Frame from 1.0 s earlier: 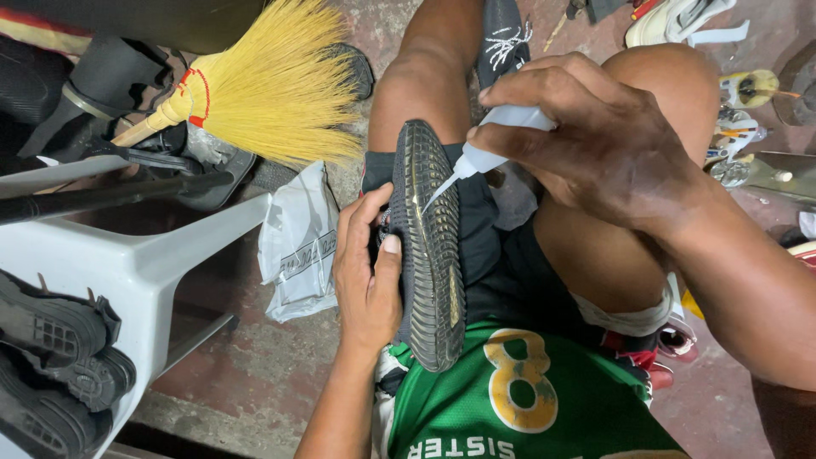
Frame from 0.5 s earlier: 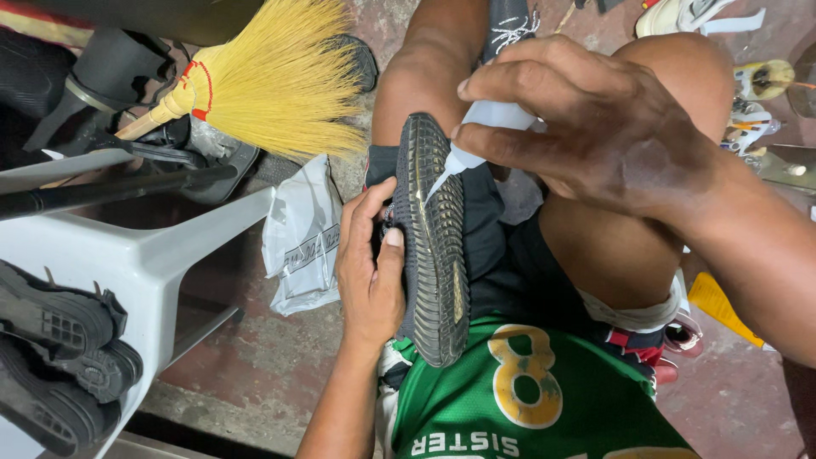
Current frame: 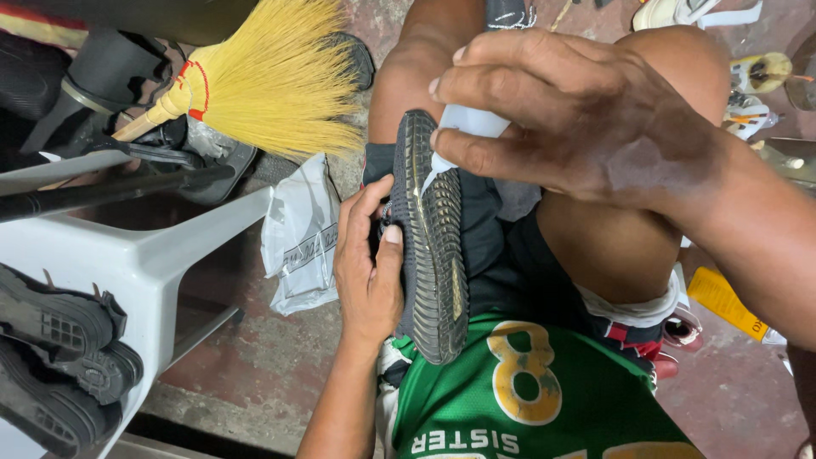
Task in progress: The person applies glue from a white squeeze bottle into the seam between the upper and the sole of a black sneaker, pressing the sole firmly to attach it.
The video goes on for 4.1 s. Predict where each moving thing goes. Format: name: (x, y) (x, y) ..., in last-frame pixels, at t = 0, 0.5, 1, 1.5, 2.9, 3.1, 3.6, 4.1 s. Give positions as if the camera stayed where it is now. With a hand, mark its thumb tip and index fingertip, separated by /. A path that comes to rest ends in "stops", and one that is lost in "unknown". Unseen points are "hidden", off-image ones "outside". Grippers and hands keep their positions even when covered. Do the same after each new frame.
white squeeze glue bottle: (467, 130) (460, 130) (483, 125) (475, 160) (457, 187) (462, 187) (463, 189) (458, 194)
left hand: (391, 228)/(385, 181) (398, 227)/(388, 181) (403, 228)/(390, 181) (404, 229)/(388, 181) (404, 222)/(388, 183) (410, 222)/(391, 182) (415, 219)/(402, 178) (410, 230)/(398, 184)
right hand: (483, 153)/(438, 142) (477, 135)/(434, 133) (495, 119)/(456, 134) (491, 165)/(454, 161) (428, 219)/(436, 185) (430, 223)/(436, 191) (432, 220)/(439, 192) (431, 233)/(433, 192)

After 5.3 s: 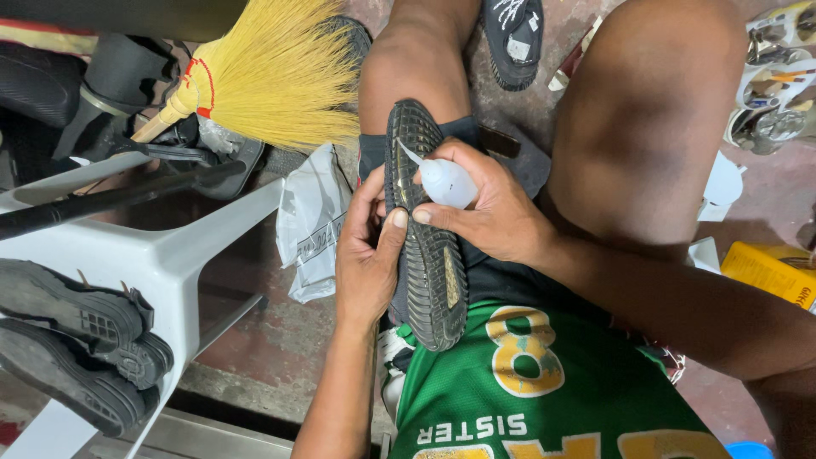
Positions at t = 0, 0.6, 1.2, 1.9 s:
white squeeze glue bottle: (446, 181) (446, 178) (452, 162) (447, 166)
left hand: (407, 212)/(391, 168) (403, 212)/(390, 167) (401, 199)/(393, 170) (407, 193)/(399, 167)
right hand: (418, 215)/(422, 180) (419, 214)/(424, 181) (423, 195)/(428, 168) (418, 196)/(425, 172)

